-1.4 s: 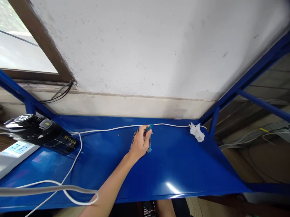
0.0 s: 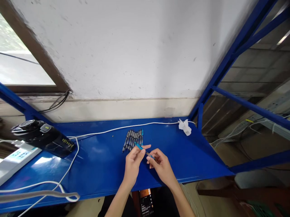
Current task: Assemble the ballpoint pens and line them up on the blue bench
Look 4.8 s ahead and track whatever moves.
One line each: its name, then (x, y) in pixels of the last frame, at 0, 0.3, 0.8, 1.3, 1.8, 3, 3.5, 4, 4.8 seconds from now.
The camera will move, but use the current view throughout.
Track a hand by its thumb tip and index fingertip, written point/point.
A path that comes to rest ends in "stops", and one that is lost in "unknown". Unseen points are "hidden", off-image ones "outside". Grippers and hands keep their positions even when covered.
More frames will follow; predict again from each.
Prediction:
light blue ballpoint pen: (145, 152) (145, 152) (144, 152) (144, 152) (144, 153) (174, 131) (174, 131) (158, 132) (149, 139)
grey and black ballpoint pen: (126, 141) (126, 141) (126, 141) (126, 141) (126, 141) (126, 141) (126, 141) (118, 140) (112, 140)
left hand: (144, 149)/(147, 147) (144, 152)/(146, 149) (144, 152)/(147, 149) (144, 152)/(147, 149) (143, 153)/(147, 150) (126, 151)/(126, 145) (124, 150)/(122, 147) (115, 149)/(115, 147) (111, 155)/(108, 148)
right hand: (148, 156)/(149, 158) (151, 154)/(149, 159) (150, 155)/(150, 162) (150, 156)/(149, 161) (151, 156)/(148, 164) (184, 122)/(182, 130) (186, 122)/(183, 130) (166, 123)/(158, 126) (143, 146)/(148, 143)

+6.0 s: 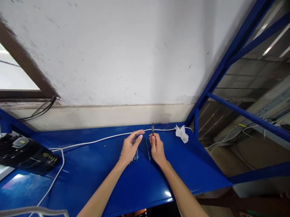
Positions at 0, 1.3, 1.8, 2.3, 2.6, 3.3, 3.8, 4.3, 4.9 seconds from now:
grey and black ballpoint pen: (153, 134) (138, 139) (139, 138) (139, 139) (139, 138) (133, 134) (133, 134) (135, 135) (135, 135)
left hand: (142, 136)/(143, 131) (137, 136)/(135, 137) (138, 137)/(137, 137) (138, 136)/(135, 140) (138, 136)/(135, 140) (128, 131)/(128, 133) (129, 131)/(129, 133) (133, 133)/(132, 133) (133, 133)/(132, 133)
right hand: (153, 137)/(149, 137) (143, 143)/(142, 142) (143, 143)/(142, 140) (143, 143)/(141, 142) (144, 142)/(141, 141) (148, 139)/(144, 136) (148, 139)/(144, 137) (146, 140)/(143, 137) (145, 140)/(144, 138)

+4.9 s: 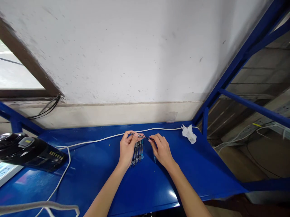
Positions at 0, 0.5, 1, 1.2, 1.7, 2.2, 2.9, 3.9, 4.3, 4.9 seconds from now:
grey and black ballpoint pen: (140, 136) (143, 138) (146, 138) (146, 139) (145, 139) (145, 139) (146, 141) (163, 139) (171, 143) (170, 141)
left hand: (138, 133)/(136, 134) (144, 137)/(143, 137) (145, 138)/(145, 136) (144, 137)/(145, 136) (143, 137)/(144, 135) (142, 136)/(142, 135) (143, 137)/(143, 136) (138, 136)/(140, 133) (131, 133)/(130, 133) (131, 138)/(129, 137)
right hand: (150, 141)/(149, 139) (149, 143)/(149, 142) (150, 142)/(149, 142) (149, 143)/(148, 142) (150, 142)/(148, 143) (150, 143)/(148, 145) (151, 140)/(148, 148) (168, 129)/(167, 133) (179, 133)/(178, 142) (180, 130)/(178, 140)

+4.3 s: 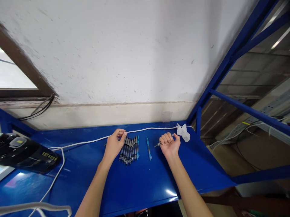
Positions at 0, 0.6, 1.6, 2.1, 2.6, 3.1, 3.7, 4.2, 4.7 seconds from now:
grey and black ballpoint pen: (165, 140) (164, 139) (151, 140) stops
grey and black ballpoint pen: (123, 149) (123, 149) (126, 138) (133, 136) (140, 138) (140, 138) (137, 138) (138, 137) (140, 137)
left hand: (127, 133)/(126, 133) (127, 138)/(125, 137) (120, 128)/(121, 127) (123, 130)/(123, 129) (134, 134)/(135, 132) (136, 135)/(139, 130) (136, 135)/(136, 135) (138, 136)/(138, 135) (140, 138)/(139, 134)
right hand: (173, 131)/(173, 140) (174, 128)/(172, 138) (151, 142)/(150, 141) (150, 140)/(149, 141) (143, 142)/(142, 144) (145, 141)/(143, 147) (144, 142)/(141, 144) (144, 142)/(141, 141) (145, 141)/(141, 141)

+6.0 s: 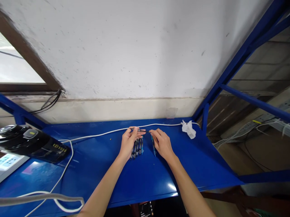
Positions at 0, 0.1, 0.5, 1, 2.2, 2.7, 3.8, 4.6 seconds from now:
grey and black ballpoint pen: (138, 130) (136, 129) (135, 128) (136, 129) (145, 134) (146, 134) (146, 135) (151, 130)
left hand: (137, 127)/(139, 129) (135, 127)/(137, 129) (133, 126)/(135, 128) (132, 126)/(135, 128) (147, 134)/(146, 132) (146, 135)/(146, 130) (145, 134)/(144, 129) (134, 127)/(137, 123)
right hand: (153, 135)/(148, 132) (153, 135)/(149, 132) (154, 134)/(150, 131) (154, 134)/(150, 131) (149, 138)/(148, 138) (149, 137)/(148, 139) (148, 138)/(148, 139) (152, 137)/(147, 132)

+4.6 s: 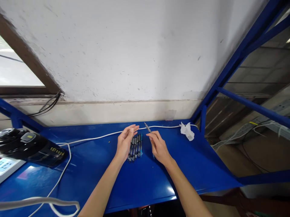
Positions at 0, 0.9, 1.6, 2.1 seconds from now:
grey and black ballpoint pen: (150, 132) (152, 131) (160, 135) (158, 142)
left hand: (133, 129)/(136, 126) (130, 129)/(129, 130) (129, 138)/(129, 137) (130, 140)/(130, 138)
right hand: (151, 139)/(146, 135) (146, 144)/(147, 130) (156, 147)/(156, 130) (154, 152)/(152, 138)

